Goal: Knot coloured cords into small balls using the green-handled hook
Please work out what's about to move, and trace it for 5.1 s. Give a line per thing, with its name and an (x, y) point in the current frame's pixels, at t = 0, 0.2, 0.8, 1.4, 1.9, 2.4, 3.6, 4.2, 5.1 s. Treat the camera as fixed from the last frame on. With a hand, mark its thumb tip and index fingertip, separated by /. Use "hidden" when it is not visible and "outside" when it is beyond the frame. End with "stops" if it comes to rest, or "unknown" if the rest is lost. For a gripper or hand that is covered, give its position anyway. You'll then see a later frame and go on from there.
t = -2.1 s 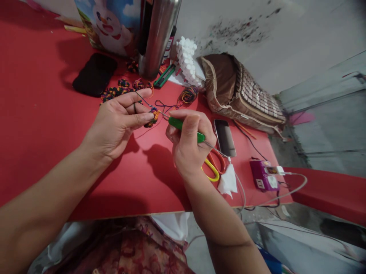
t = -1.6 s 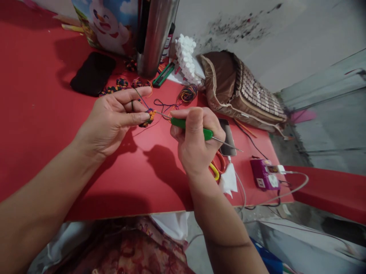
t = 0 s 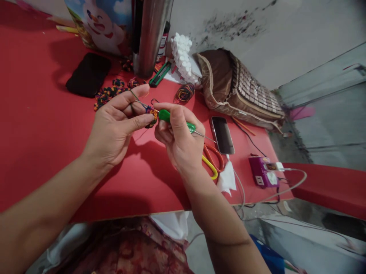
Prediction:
green-handled crochet hook: (177, 121) (177, 121) (177, 121) (179, 120) (176, 123) (179, 127) (197, 125) (188, 139) (173, 155)
multicoloured knotted cord piece: (151, 118) (151, 117) (151, 115) (154, 115) (154, 118) (157, 121) (156, 136) (152, 134) (148, 122)
left hand: (160, 118)/(148, 89) (160, 117)/(147, 87) (158, 117)/(149, 89) (162, 119)/(150, 90) (159, 123)/(150, 98) (161, 126)/(153, 96) (164, 140)/(169, 112) (162, 135)/(163, 110) (159, 122)/(154, 94)
right hand: (177, 99)/(155, 109) (186, 96)/(153, 113) (192, 92)/(153, 109) (192, 94)/(153, 107) (178, 101)/(154, 114) (183, 115)/(156, 109) (232, 87)/(177, 127) (180, 117)/(157, 136) (143, 147)/(145, 128)

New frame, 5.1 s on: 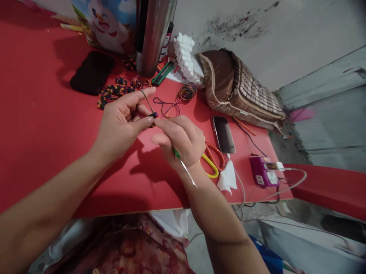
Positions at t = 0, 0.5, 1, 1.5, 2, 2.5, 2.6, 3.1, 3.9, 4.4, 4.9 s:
green-handled crochet hook: (176, 151) (193, 136) (193, 121) (194, 117) (184, 119) (178, 120) (179, 119) (178, 116) (177, 122) (176, 116) (173, 120)
multicoloured knotted cord piece: (152, 119) (154, 127) (156, 131) (170, 118) (158, 117) (154, 116) (153, 116) (153, 111) (154, 117) (154, 114) (148, 118)
left hand: (162, 119)/(159, 91) (160, 125)/(175, 101) (162, 131)/(175, 94) (174, 130)/(173, 98) (152, 110)/(164, 96) (162, 115)/(155, 87) (162, 115)/(155, 85) (159, 118)/(154, 84) (160, 114)/(153, 81) (159, 113)/(153, 85) (144, 103)/(151, 85)
right hand: (147, 143)/(149, 125) (190, 111)/(162, 127) (209, 73)/(177, 123) (227, 82)/(177, 105) (199, 89)/(165, 106) (173, 102)/(158, 103) (173, 101)/(160, 102) (177, 96)/(163, 100) (179, 104)/(159, 106) (178, 96)/(159, 101) (178, 97)/(156, 110)

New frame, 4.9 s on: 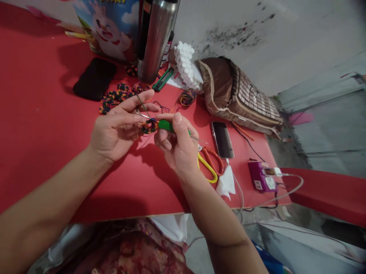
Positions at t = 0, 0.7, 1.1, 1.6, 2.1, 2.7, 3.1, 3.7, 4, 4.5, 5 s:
green-handled crochet hook: (173, 129) (193, 119) (176, 131) (179, 123) (178, 126) (172, 133) (177, 130) (180, 131) (181, 131) (185, 132) (187, 130)
multicoloured knotted cord piece: (149, 126) (173, 117) (152, 135) (159, 120) (156, 121) (153, 126) (150, 122) (146, 119) (145, 118) (142, 119) (142, 121)
left hand: (146, 112)/(152, 94) (140, 95)/(147, 121) (160, 137)/(166, 129) (160, 112)/(158, 99) (161, 120)/(155, 98) (157, 123)/(153, 104) (157, 120)/(150, 98) (155, 118)/(148, 93) (155, 119)/(149, 91) (149, 122)/(149, 90) (148, 124)/(152, 95)
right hand: (178, 107)/(157, 118) (202, 95)/(179, 107) (176, 104)/(162, 124) (180, 100)/(165, 114) (175, 109)/(163, 112) (166, 122)/(156, 115) (174, 114)/(162, 114) (176, 115)/(164, 115) (177, 117)/(164, 116) (180, 118)/(166, 119) (187, 108)/(169, 119)

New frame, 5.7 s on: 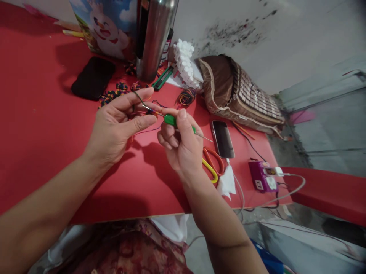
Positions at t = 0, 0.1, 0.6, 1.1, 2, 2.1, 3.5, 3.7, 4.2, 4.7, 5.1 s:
green-handled crochet hook: (180, 125) (178, 127) (177, 125) (175, 125) (172, 124) (173, 124) (171, 129) stops
multicoloured knotted cord piece: (150, 116) (147, 122) (148, 122) (151, 121) (150, 124) (151, 124) (143, 121) (142, 118) (140, 116) (139, 116) (137, 115)
left hand: (161, 118)/(152, 91) (161, 117)/(151, 92) (157, 120)/(151, 94) (156, 119)/(151, 97) (157, 120)/(150, 99) (156, 120)/(150, 100) (150, 117)/(145, 96) (150, 116)/(144, 94) (149, 113)/(142, 90) (148, 112)/(142, 89) (147, 111)/(141, 88)
right hand: (178, 103)/(163, 111) (176, 105)/(161, 113) (174, 106)/(159, 109) (167, 115)/(158, 111) (167, 111)/(156, 113) (167, 112)/(156, 112) (161, 121)/(155, 114) (163, 120)/(154, 115) (164, 120)/(155, 113) (163, 120)/(153, 114) (162, 121)/(152, 115)

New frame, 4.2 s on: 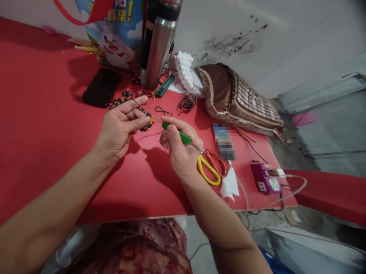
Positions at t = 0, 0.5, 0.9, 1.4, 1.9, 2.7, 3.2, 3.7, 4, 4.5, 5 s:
green-handled crochet hook: (177, 132) (176, 134) (175, 134) (176, 135) (179, 136) (180, 128) (178, 129) (178, 129) (178, 132) (166, 138) (166, 138)
multicoloured knotted cord piece: (146, 122) (145, 121) (144, 121) (140, 120) (137, 119) (150, 123) (149, 122) (148, 124) (150, 128) (151, 133) (151, 134)
left hand: (154, 119)/(148, 99) (154, 118)/(148, 98) (153, 117)/(147, 97) (150, 117)/(148, 94) (147, 118)/(151, 98) (159, 117)/(150, 97) (151, 122)/(151, 96) (154, 121)/(149, 98) (156, 124)/(150, 100) (162, 129)/(154, 108) (161, 129)/(154, 108)
right hand: (169, 125)/(160, 118) (168, 125)/(158, 119) (167, 126)/(157, 120) (166, 126)/(157, 122) (166, 129)/(159, 125) (174, 117)/(165, 116) (172, 116)/(164, 119) (172, 116)/(164, 118) (170, 120)/(161, 120) (157, 133)/(150, 125) (154, 132)/(147, 125)

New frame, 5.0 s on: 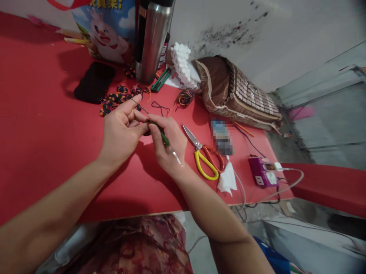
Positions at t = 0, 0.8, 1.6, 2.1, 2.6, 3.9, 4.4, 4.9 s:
green-handled crochet hook: (161, 133) (179, 129) (185, 129) (172, 125) (170, 128) (179, 131) (184, 132) hidden
multicoloured knotted cord piece: (146, 129) (139, 130) (140, 140) (151, 125) (147, 124) (139, 126) (132, 130) (130, 129)
left hand: (157, 125)/(149, 102) (148, 129)/(151, 101) (152, 139)/(165, 114) (157, 123)/(152, 95) (154, 119)/(147, 97) (149, 125)/(152, 101) (139, 128)/(155, 110) (137, 127)/(153, 110)
right hand: (149, 128)/(142, 120) (168, 119)/(155, 118) (179, 116)/(168, 127) (168, 108)/(158, 114) (164, 113)/(154, 118) (171, 116)/(159, 119) (175, 118)/(165, 122) unknown

